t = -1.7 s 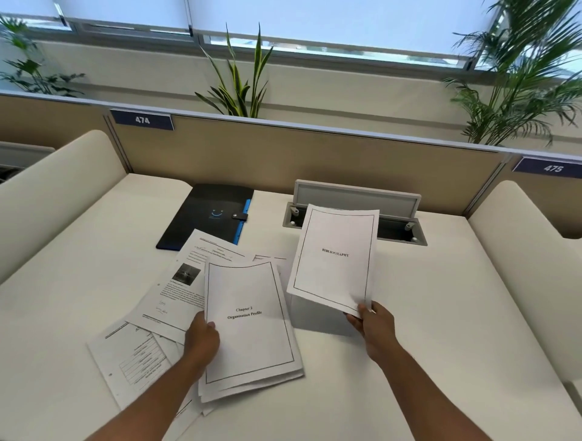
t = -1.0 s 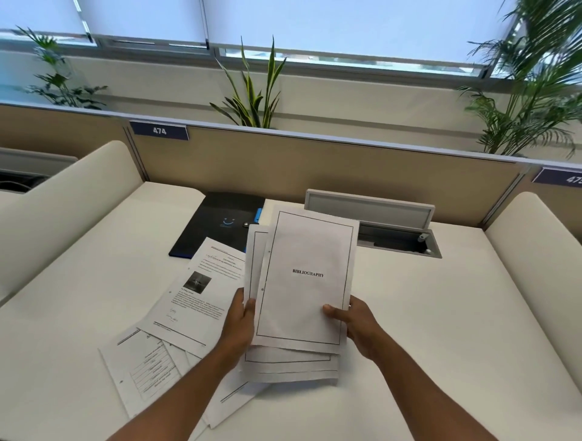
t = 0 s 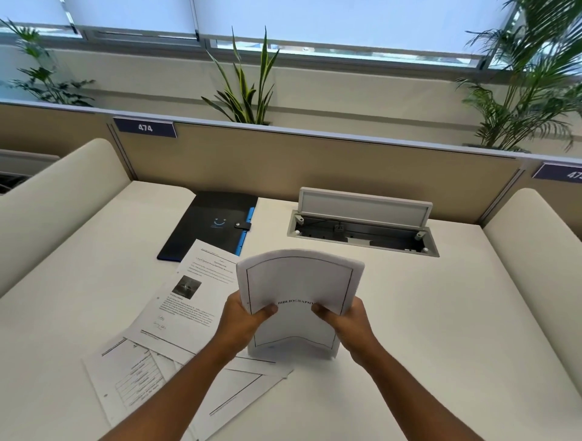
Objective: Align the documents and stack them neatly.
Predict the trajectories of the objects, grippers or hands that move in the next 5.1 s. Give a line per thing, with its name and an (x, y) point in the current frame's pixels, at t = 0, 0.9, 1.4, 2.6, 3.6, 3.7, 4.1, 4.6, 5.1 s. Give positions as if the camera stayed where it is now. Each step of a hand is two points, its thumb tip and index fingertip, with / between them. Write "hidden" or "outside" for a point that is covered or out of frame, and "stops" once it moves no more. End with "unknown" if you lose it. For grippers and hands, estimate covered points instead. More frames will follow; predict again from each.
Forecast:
Bibliography title document: (296, 302) (299, 323) (246, 313) (238, 307) (246, 288) (249, 292) (246, 296) (252, 311) (255, 304)
printed sheet with photo: (186, 298) (186, 298) (178, 297) (186, 289) (182, 244) (192, 249) (177, 253) hidden hidden
left hand: (276, 303)/(263, 285) (196, 314)/(194, 305) (169, 303)/(154, 287) (204, 296)/(205, 281) (194, 279)/(199, 259) (193, 281)/(199, 253) (199, 288)/(205, 265) (224, 305)/(225, 285) (230, 295)/(223, 280)
right hand: (312, 304)/(318, 291) (313, 344)/(320, 334) (255, 331)/(267, 325) (255, 305)/(281, 298) (264, 303)/(272, 286) (268, 299)/(272, 282) (262, 302)/(275, 283) (262, 319)/(279, 293) (267, 310)/(288, 284)

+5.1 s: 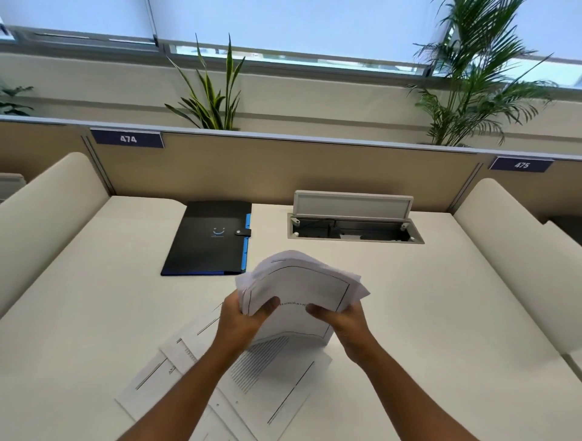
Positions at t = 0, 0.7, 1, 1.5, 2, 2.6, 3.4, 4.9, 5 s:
Bibliography title document: (296, 303) (311, 298) (311, 294) (313, 292) (319, 291) (321, 297) (313, 269) (305, 304) (304, 302)
left hand: (275, 297)/(263, 284) (280, 293)/(270, 279) (276, 293)/(270, 283) (293, 299)/(270, 270) (300, 295)/(290, 279) (306, 300)/(292, 286) (257, 275)/(256, 269) (250, 306)/(250, 275) (252, 308)/(259, 278)
right hand: (310, 306)/(320, 280) (341, 293)/(345, 276) (355, 286)/(354, 285) (339, 296)/(346, 275) (332, 288)/(340, 273) (336, 292)/(341, 285) (380, 277)/(380, 265) (356, 311)/(361, 273) (360, 310)/(354, 276)

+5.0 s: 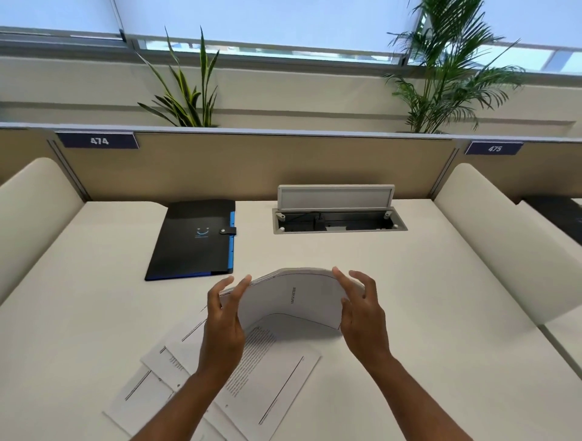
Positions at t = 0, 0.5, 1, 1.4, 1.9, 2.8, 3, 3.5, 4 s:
Bibliography title document: (293, 296) (293, 296) (297, 289) (299, 286) (295, 291) (298, 286) (291, 290) (309, 266) (312, 268)
left hand: (241, 307)/(246, 276) (237, 297)/(210, 269) (265, 313)/(260, 303) (268, 319)/(266, 314) (252, 316)/(248, 307) (250, 304)/(213, 287) (252, 274)/(246, 258) (287, 272)/(284, 260) (284, 266)/(280, 255)
right hand: (348, 300)/(340, 267) (333, 296)/(362, 261) (322, 308)/(320, 304) (326, 315)/(321, 309) (328, 317)/(326, 313) (331, 288)/(331, 277) (326, 279)/(326, 268) (321, 268)/(340, 258) (347, 250)/(345, 219)

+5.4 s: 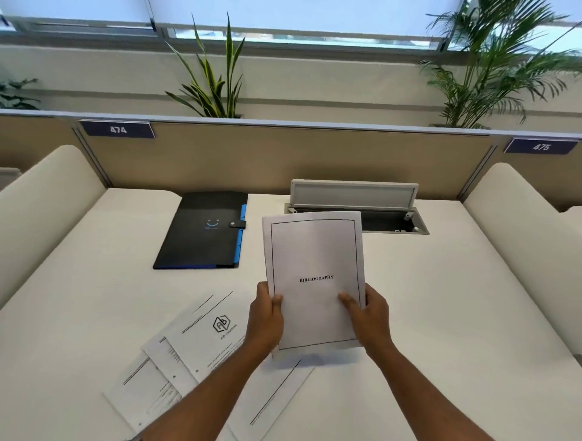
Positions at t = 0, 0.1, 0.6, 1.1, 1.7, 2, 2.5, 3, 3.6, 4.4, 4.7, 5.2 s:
Bibliography title document: (316, 280) (309, 286) (293, 333) (289, 350) (285, 360) (299, 351) (293, 354) (293, 353) (316, 340) (327, 309) (321, 319) (308, 303)
printed sheet with hexagon logo: (232, 356) (232, 356) (222, 364) (235, 377) (226, 375) (234, 364) (232, 363) (245, 340) (268, 325) hidden hidden hidden
printed sheet with form table: (145, 393) (145, 393) (147, 416) (182, 360) (177, 388) (176, 370) (171, 370) (213, 343) (274, 326) hidden hidden hidden
hole-punched printed sheet: (171, 364) (171, 364) (172, 368) (216, 339) (218, 350) (222, 358) (221, 357) hidden hidden hidden hidden hidden
left hand: (276, 291)/(276, 289) (271, 297)/(269, 296) (227, 382)/(184, 378) (239, 381)/(223, 353) (233, 364)/(217, 333) (214, 358)/(204, 340) (224, 349)/(219, 342) (254, 361)/(253, 347) (283, 346)/(286, 336) (305, 311)/(302, 282) (299, 324)/(293, 292) (279, 299)/(276, 273)
right hand: (341, 295)/(343, 290) (336, 300)/(337, 293) (315, 336)/(315, 329) (313, 342)/(316, 332) (305, 372)/(317, 353) (316, 365)/(320, 354) (314, 367)/(317, 358) (308, 360)/(314, 356) (334, 351)/(327, 340) (355, 289)/(349, 277) (348, 310)/(348, 286) (343, 291)/(345, 273)

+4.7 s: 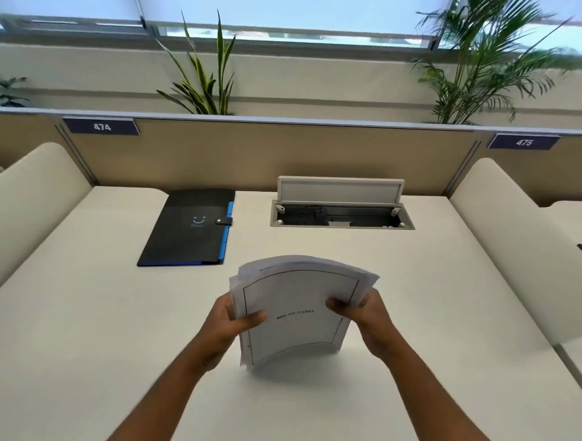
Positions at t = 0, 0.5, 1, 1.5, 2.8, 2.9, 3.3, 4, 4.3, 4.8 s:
Bibliography title document: (296, 312) (283, 296) (270, 297) (259, 306) (262, 275) (265, 279) (267, 280) (285, 275) (263, 278) (264, 283)
left hand: (272, 316)/(269, 285) (253, 292)/(251, 266) (239, 283)/(237, 264) (244, 291)/(239, 270) (241, 266)/(228, 250) (248, 273)/(237, 263) (247, 278)/(238, 266) (237, 295)/(235, 285) (205, 283)/(205, 275) (244, 309)/(227, 290)
right hand: (324, 303)/(325, 279) (318, 284)/(321, 266) (302, 285)/(311, 268) (276, 294)/(289, 274) (281, 265)/(296, 248) (277, 275)/(289, 262) (282, 277)/(290, 272) (289, 297)/(293, 289) (331, 273)/(329, 260) (281, 309)/(291, 291)

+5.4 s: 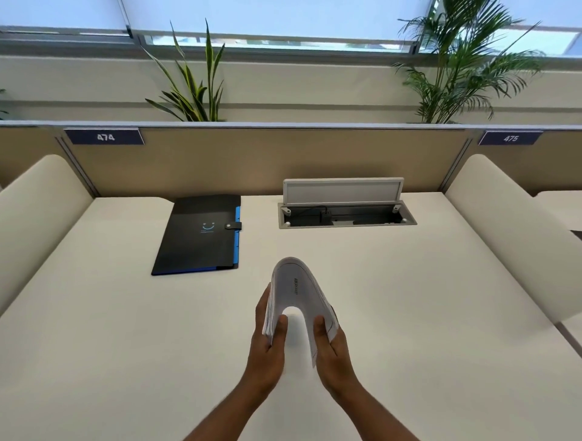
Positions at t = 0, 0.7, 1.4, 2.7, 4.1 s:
Bibliography title document: (296, 286) (297, 288) (291, 290) (306, 277) (309, 291)
left hand: (287, 316)/(272, 290) (281, 313)/(270, 291) (258, 317)/(260, 323) (263, 265)/(264, 256) (265, 306)/(272, 305)
right hand: (314, 313)/(310, 296) (317, 316)/(315, 306) (322, 320)/(318, 321) (334, 275)/(335, 269) (335, 315)/(338, 304)

